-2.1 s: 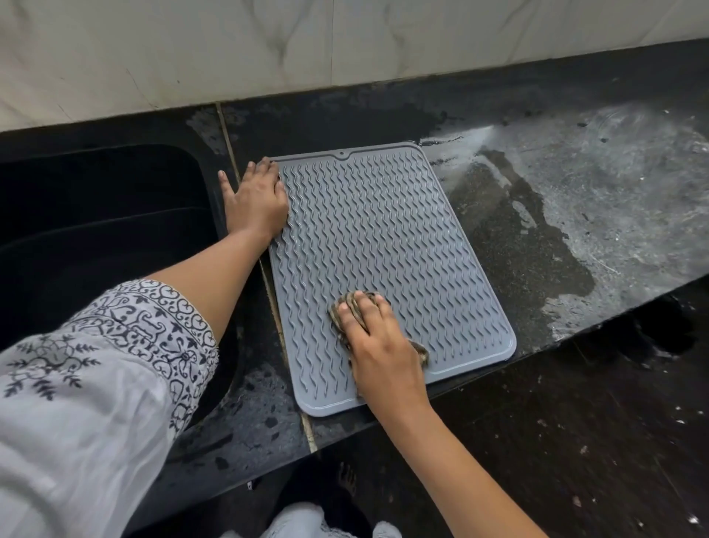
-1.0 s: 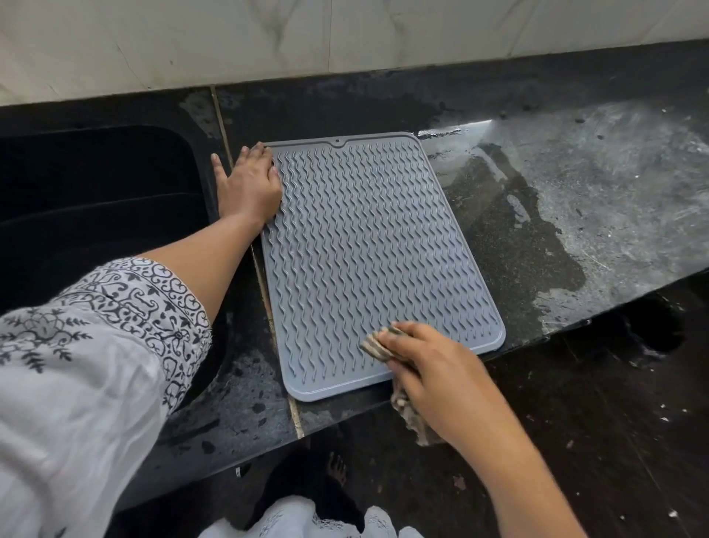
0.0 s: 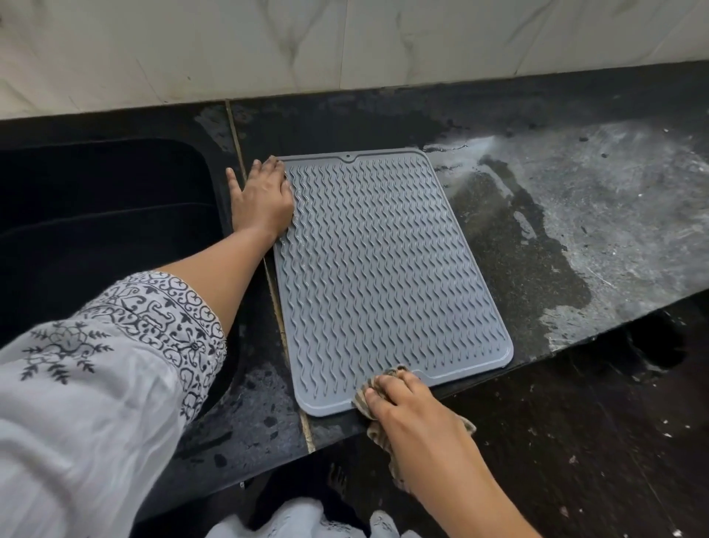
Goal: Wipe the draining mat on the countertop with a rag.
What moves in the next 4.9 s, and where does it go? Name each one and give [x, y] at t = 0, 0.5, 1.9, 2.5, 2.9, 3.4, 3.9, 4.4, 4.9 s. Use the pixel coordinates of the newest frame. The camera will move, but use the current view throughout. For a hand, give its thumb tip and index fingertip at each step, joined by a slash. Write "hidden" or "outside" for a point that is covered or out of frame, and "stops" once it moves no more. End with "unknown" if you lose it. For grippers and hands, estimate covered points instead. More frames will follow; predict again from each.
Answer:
brown checkered rag: [393, 416] [291, 192] [271, 198] [306, 306] [293, 272] [299, 263] [338, 390] [328, 362] [311, 338]
left hand: [284, 180]/[276, 157] [254, 171]/[259, 134] [266, 174]/[275, 159] [266, 173]/[275, 156] [266, 173]/[276, 156] [267, 180]/[272, 159] [264, 190]/[263, 165] [281, 238]/[271, 210] [278, 238]/[271, 210]
right hand: [378, 440]/[358, 392] [293, 164]/[293, 157] [272, 179]/[278, 156] [303, 271]/[293, 250] [288, 276]/[286, 230] [279, 260]/[284, 223] [327, 349]/[307, 318] [326, 426]/[311, 364] [307, 338]/[298, 294]

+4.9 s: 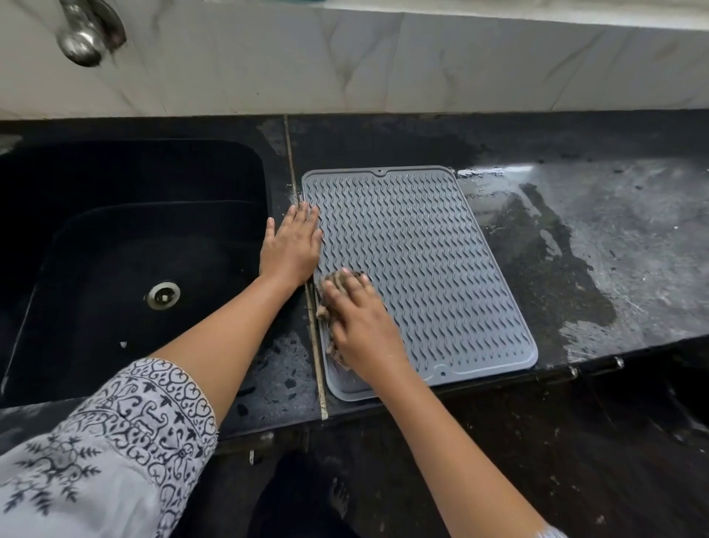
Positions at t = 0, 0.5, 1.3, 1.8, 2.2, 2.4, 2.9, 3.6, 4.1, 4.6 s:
brown checkered rag: [336, 313] [365, 416] [381, 416] [416, 390] [334, 407] [332, 401] [346, 368] [352, 368] [336, 300] [473, 362]
right hand: [332, 312]/[329, 272] [360, 441]/[339, 394] [366, 385]/[355, 358] [411, 468]/[402, 406] [326, 437]/[319, 385] [330, 415]/[315, 372] [346, 379]/[326, 339] [353, 391]/[337, 346] [336, 291]/[326, 265] [455, 338]/[439, 324]

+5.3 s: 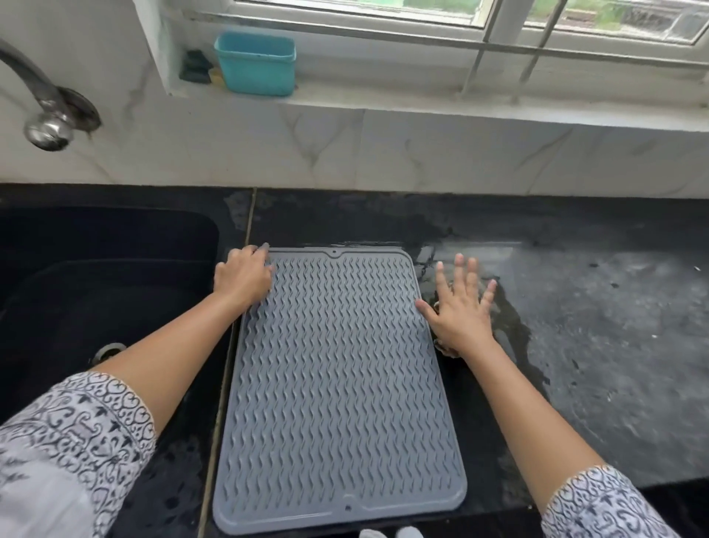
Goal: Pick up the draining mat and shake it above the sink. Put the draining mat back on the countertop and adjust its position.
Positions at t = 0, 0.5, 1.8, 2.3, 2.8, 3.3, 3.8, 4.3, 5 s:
grey ribbed draining mat: [340, 366] [337, 351] outside outside [292, 440] [343, 303] [339, 309] [341, 312] [345, 364]
brown checkered rag: [446, 331] [467, 323] stops
left hand: [266, 262]/[261, 242] [263, 216]/[259, 215] outside outside outside [257, 171]/[255, 169] [245, 314]/[246, 305] [251, 403]/[240, 410] [232, 482]/[228, 491]
right hand: [419, 298]/[443, 259] [391, 249]/[390, 242] outside outside outside [415, 177]/[413, 172] [408, 322]/[407, 317] [433, 389]/[435, 400] [453, 451]/[457, 474]

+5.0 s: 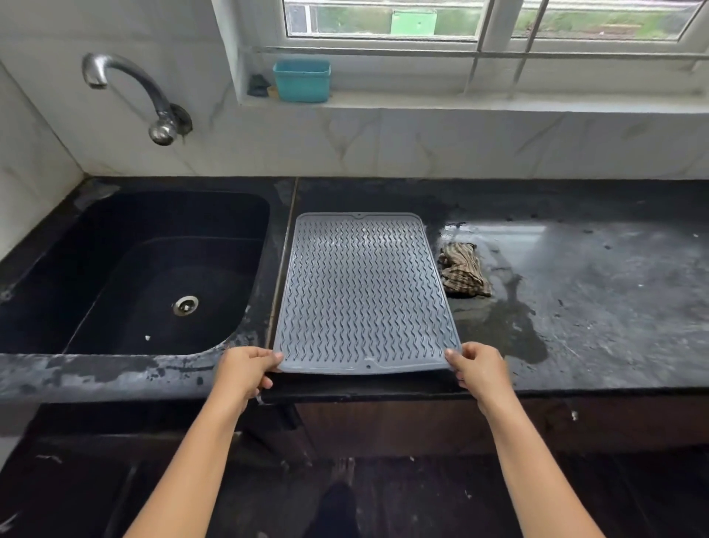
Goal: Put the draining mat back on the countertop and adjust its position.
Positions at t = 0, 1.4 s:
left hand: [280, 356]/[277, 361] [347, 248]/[328, 221]
right hand: [445, 350]/[448, 365] [376, 245]/[390, 225]

